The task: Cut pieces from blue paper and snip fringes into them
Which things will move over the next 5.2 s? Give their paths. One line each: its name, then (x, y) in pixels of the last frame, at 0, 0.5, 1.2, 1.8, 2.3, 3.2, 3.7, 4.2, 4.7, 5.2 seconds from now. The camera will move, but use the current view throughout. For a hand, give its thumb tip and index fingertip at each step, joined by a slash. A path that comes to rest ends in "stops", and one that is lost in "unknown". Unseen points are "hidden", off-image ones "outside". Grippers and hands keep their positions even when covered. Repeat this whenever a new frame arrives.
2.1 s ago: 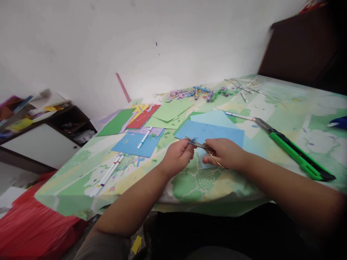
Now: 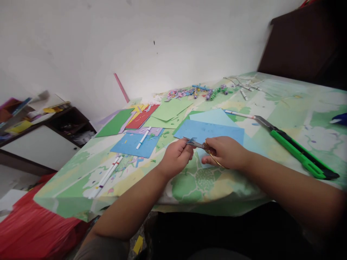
gold-handled scissors: (204, 147) (205, 147) (205, 147) (206, 146) (213, 135) (207, 146) (207, 144) (206, 147) stops
small fringed blue paper piece: (191, 141) (192, 141) (193, 142) (191, 140) (187, 136) (189, 134) (185, 134) (190, 135) (193, 138) (194, 138)
left hand: (192, 144)/(190, 157) (193, 143)/(192, 156) (194, 145)/(194, 153) (192, 143)/(191, 156) (190, 139)/(194, 141) (192, 137)/(192, 144) (188, 137)/(189, 144) (193, 138)/(191, 149) (195, 141)/(193, 151) (194, 141)/(194, 153)
right hand: (199, 161)/(211, 154) (199, 161)/(210, 152) (200, 161)/(211, 151) (200, 159)/(211, 152) (206, 143)/(219, 143) (200, 155)/(213, 155) (200, 154)/(213, 153) (199, 158)/(212, 155) stops

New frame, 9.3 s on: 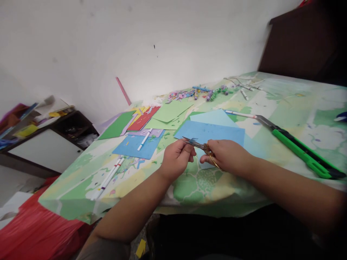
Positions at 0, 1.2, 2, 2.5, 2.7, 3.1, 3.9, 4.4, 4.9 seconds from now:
gold-handled scissors: (205, 148) (218, 129) (208, 142) (206, 146) (205, 148) (205, 150) stops
small fringed blue paper piece: (192, 141) (184, 133) (183, 131) (192, 136) (193, 138) (194, 140) (193, 146) stops
left hand: (192, 143)/(194, 155) (186, 135)/(187, 135) (187, 135)/(187, 138) (193, 141)/(194, 147) (194, 143)/(194, 149) (195, 145)/(194, 152) (196, 150)/(195, 157) stops
right hand: (199, 159)/(209, 153) (210, 133)/(215, 141) (202, 150)/(215, 151) (199, 155)/(213, 157) (199, 158)/(210, 157) (200, 160)/(210, 159) (200, 164)/(210, 161) (200, 162)/(210, 159) (200, 162)/(211, 158)

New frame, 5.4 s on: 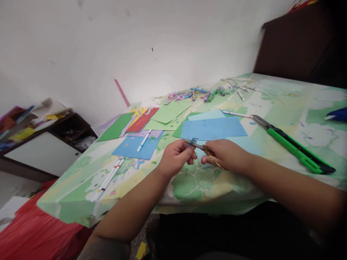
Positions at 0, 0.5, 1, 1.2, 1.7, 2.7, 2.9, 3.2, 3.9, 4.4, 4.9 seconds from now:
gold-handled scissors: (205, 149) (204, 149) (204, 150) (204, 150) (206, 146) (242, 104) (243, 102) (243, 107) (246, 111) (244, 114) (246, 117)
small fringed blue paper piece: (192, 142) (191, 138) (192, 141) (192, 141) (192, 140) (211, 114) (211, 112) (215, 111) (226, 110) (223, 114) (212, 106)
left hand: (194, 146)/(194, 154) (193, 143)/(193, 150) (193, 145)/(192, 152) (193, 145)/(192, 152) (192, 143)/(192, 150) (215, 116)/(214, 125) (212, 116)/(211, 125) (215, 117)/(212, 124) (225, 116)/(220, 126) (224, 120)/(218, 131) (215, 110)/(214, 120)
right hand: (199, 159)/(210, 156) (199, 160)/(208, 156) (199, 160)/(210, 158) (199, 160)/(210, 158) (204, 159)/(214, 153) (220, 115)/(223, 118) (229, 107)/(228, 115) (234, 104)/(233, 115) (236, 108)/(239, 114) (237, 110)/(236, 118) (232, 122)/(239, 133)

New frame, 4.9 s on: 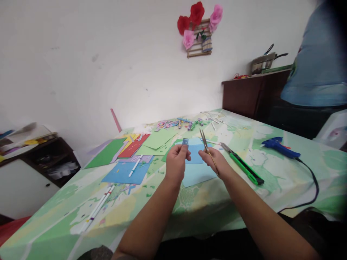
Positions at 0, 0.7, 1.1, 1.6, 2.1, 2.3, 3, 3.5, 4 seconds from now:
gold-handled scissors: (207, 149) (193, 161) (189, 158) (190, 160) (191, 161) (191, 161) (192, 163) stops
small fringed blue paper piece: (185, 142) (182, 154) (179, 152) (180, 155) (182, 157) stops
left hand: (187, 145)/(188, 151) (183, 156)/(184, 161) (179, 155)/(181, 161) (180, 157)/(182, 164) (181, 159)/(183, 167) stops
right hand: (199, 152)/(205, 158) (187, 172)/(198, 168) (184, 171)/(194, 165) (184, 174)/(195, 166) (186, 175)/(197, 166) (186, 176)/(198, 166) (189, 177)/(197, 167) (189, 179)/(198, 170) (189, 178)/(199, 170)

